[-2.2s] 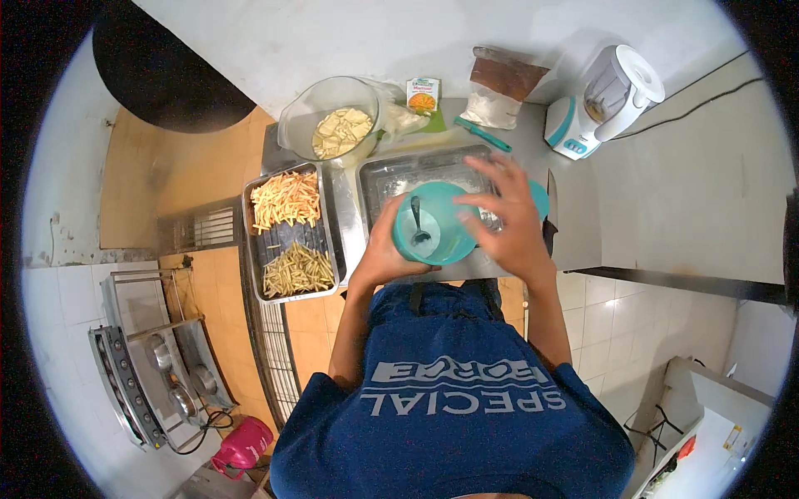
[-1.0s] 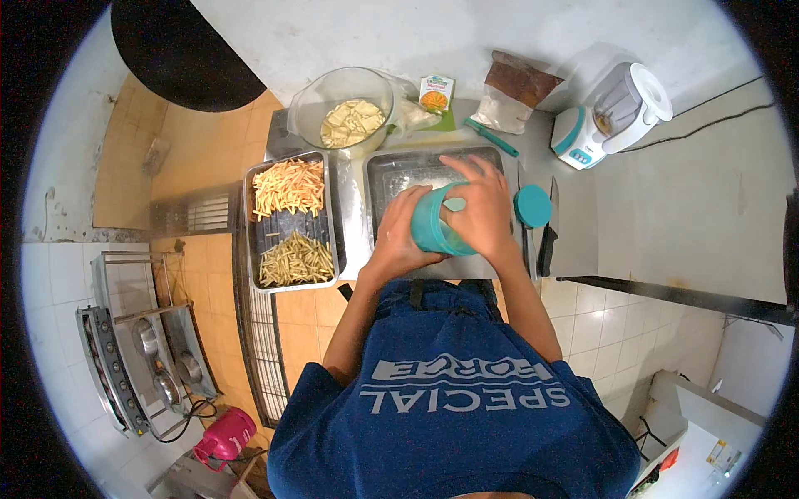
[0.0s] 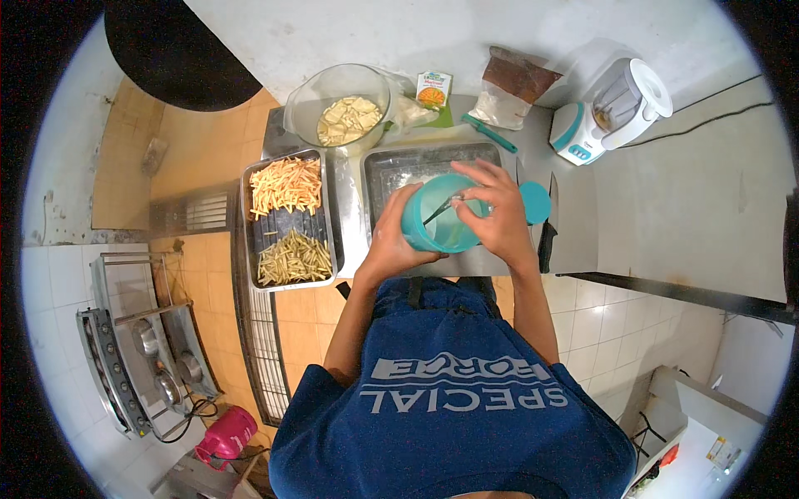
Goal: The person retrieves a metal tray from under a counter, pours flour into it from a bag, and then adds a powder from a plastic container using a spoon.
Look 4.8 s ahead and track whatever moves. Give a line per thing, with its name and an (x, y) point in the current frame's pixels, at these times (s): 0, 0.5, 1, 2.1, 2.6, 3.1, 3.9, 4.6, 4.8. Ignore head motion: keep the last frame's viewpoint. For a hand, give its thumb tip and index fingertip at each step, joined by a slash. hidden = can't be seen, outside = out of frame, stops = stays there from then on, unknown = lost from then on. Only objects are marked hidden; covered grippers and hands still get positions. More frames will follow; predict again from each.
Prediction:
teal plastic container: (442, 215) (433, 227) (435, 228) (427, 215) (421, 215) stops
metal spoon: (442, 208) (444, 209) hidden (457, 211) (456, 205) (458, 204) (459, 200) stops
left hand: (442, 252)/(422, 187) (436, 245)/(409, 189) (437, 238)/(413, 189) (428, 240)/(396, 185) (420, 245)/(390, 189) stops
right hand: (460, 204)/(462, 201) (463, 211)/(463, 204) (464, 216)/(465, 210) (478, 202)/(487, 206) (482, 187)/(477, 185) (489, 183)/(478, 183) (491, 179)/(482, 179) unknown

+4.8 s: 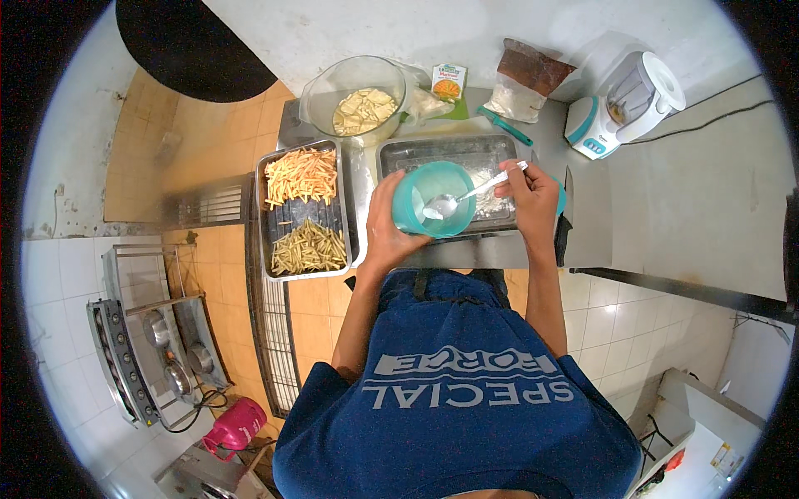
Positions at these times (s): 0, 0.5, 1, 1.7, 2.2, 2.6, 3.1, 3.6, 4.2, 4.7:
teal plastic container: (434, 200) (433, 198) (424, 190) (375, 179) (377, 180) (381, 179) (374, 181) (415, 180) (559, 140) (560, 117)
metal spoon: (479, 188) (480, 189) (489, 179) (501, 169) (526, 169) (533, 163) (534, 164) (553, 165) (569, 174) (582, 181)
left hand: (431, 232)/(404, 175) (432, 232)/(403, 175) (426, 225)/(390, 172) (400, 207)/(340, 177) (401, 208)/(342, 177) (405, 207)/(345, 174) (399, 209)/(340, 178) (429, 214)/(381, 169) (552, 176)/(537, 115) (563, 146)/(541, 106)
right hand: (509, 165)/(501, 167) (512, 165)/(502, 167) (518, 162)/(508, 164) (534, 159)/(524, 160) (560, 166)/(550, 164) (567, 161)/(560, 160) (564, 160)/(555, 159) (592, 170)/(581, 165) (601, 226)/(602, 212) (588, 239)/(581, 230)

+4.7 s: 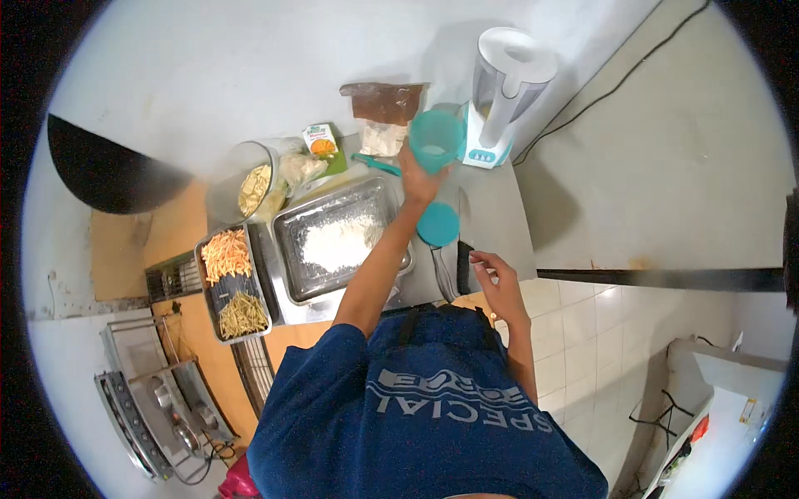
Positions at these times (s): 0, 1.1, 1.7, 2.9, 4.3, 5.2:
teal plastic container: (436, 140) (443, 154) (431, 168) (440, 169) (438, 163) (438, 163)
round teal lid: (437, 225) (438, 147) (428, 155) (441, 156) stops
large knife with grey handle: (437, 259) (437, 259) (437, 259) (437, 259) (440, 241) (305, 358)
left hand: (448, 168)/(411, 136) (445, 164)/(404, 129) (448, 186)/(413, 144) (452, 187)/(421, 139) (371, 328)/(374, 314) (326, 386)/(321, 375)
right hand: (479, 264)/(473, 255) (435, 175)/(439, 125) (442, 179)/(426, 129) (433, 178)/(423, 129) (452, 273)/(459, 248) (345, 382)/(333, 369)

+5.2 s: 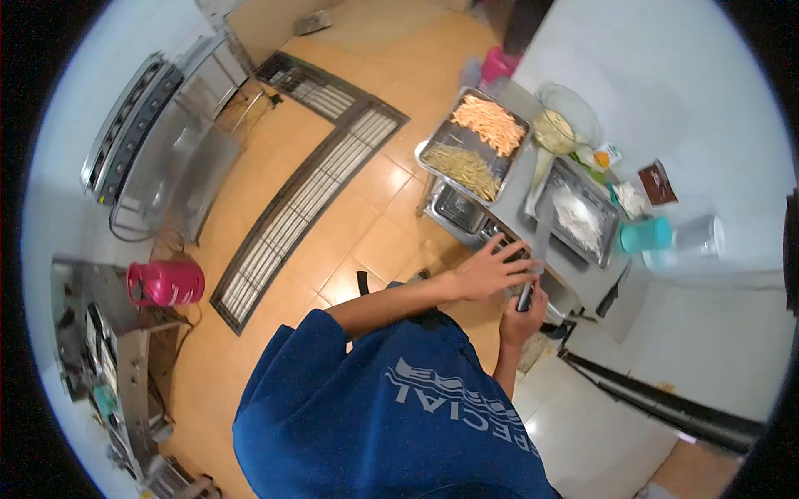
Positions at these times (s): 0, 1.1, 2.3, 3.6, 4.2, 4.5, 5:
large knife with grey handle: (538, 252) (575, 257) (613, 236) (614, 215) (616, 215) (620, 219) (630, 229)
left hand: (498, 287)/(535, 274) (588, 238)/(585, 232) (635, 217)/(634, 215) (630, 195)/(629, 193) (637, 213)/(633, 199) (641, 201)/(632, 202) (663, 198)/(656, 171)
right hand: (522, 297)/(537, 279) (557, 298)/(577, 288) (611, 275)/(624, 262) (608, 255)/(621, 245) (607, 256)/(620, 245) (612, 258)/(627, 249) (620, 253)/(622, 244)

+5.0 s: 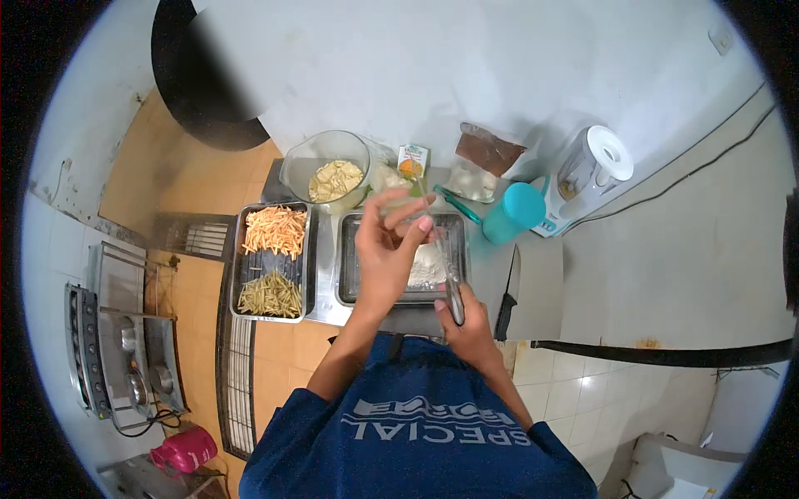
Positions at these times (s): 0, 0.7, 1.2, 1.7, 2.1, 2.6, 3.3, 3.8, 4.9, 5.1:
metal tray with flour: (406, 259) (406, 259) (406, 259) (406, 259) (406, 259) (407, 259) (412, 256) (404, 267) (406, 280) (406, 284)
large knife with grey handle: (447, 259) (433, 235) (437, 234) (448, 241) (480, 264) (481, 276) hidden hidden (475, 278) (475, 278)
left hand: (430, 222)/(405, 186) (419, 230)/(419, 227) (426, 221)/(436, 218) (431, 230)/(436, 232) (356, 240)/(360, 235) (343, 267)/(340, 263) (347, 253)/(341, 250) (339, 261)/(336, 258) (341, 275)/(335, 271) (340, 279)/(335, 276)
right hand: (435, 309)/(439, 291) (434, 299)/(445, 285) (432, 303)/(442, 286) (436, 303)/(446, 293) (479, 305)/(491, 294) (482, 298)/(491, 288) (475, 271)/(481, 271) (471, 284)/(476, 285) (472, 299)/(475, 304) (471, 302)/(473, 308)

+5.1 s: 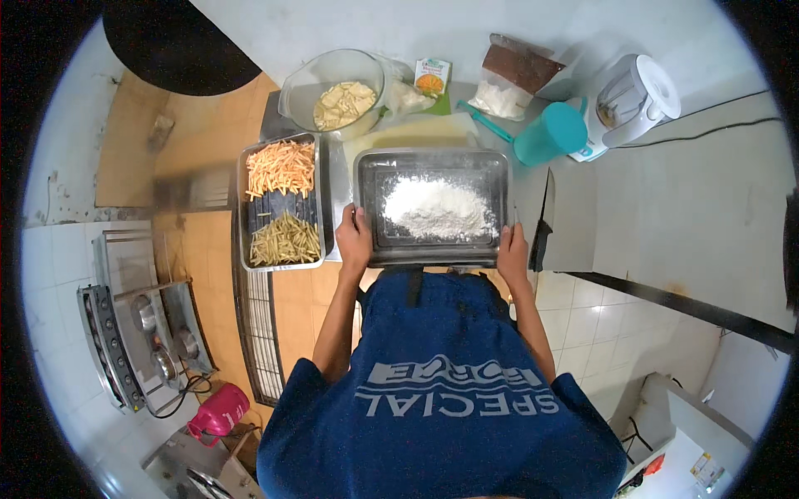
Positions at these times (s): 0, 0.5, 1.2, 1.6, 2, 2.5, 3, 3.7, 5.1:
metal tray with flour: (432, 207) (415, 195) (406, 189) (406, 196) (408, 191) (407, 190) (413, 194) (409, 194) (409, 186)
left hand: (361, 209)/(354, 206) (344, 205)/(335, 202) (350, 212)/(336, 185) (346, 236)/(335, 190) (346, 233)/(335, 187) (349, 229)/(338, 185) (356, 214)/(341, 192) (353, 212)/(345, 191) (357, 185)/(343, 165)
right hand: (505, 226)/(506, 233) (489, 215)/(492, 222) (480, 216)/(483, 218) (481, 215)/(488, 202) (480, 210)/(487, 196) (480, 211)/(487, 197) (491, 211)/(497, 202) (491, 218)/(499, 209) (491, 198)/(500, 181)

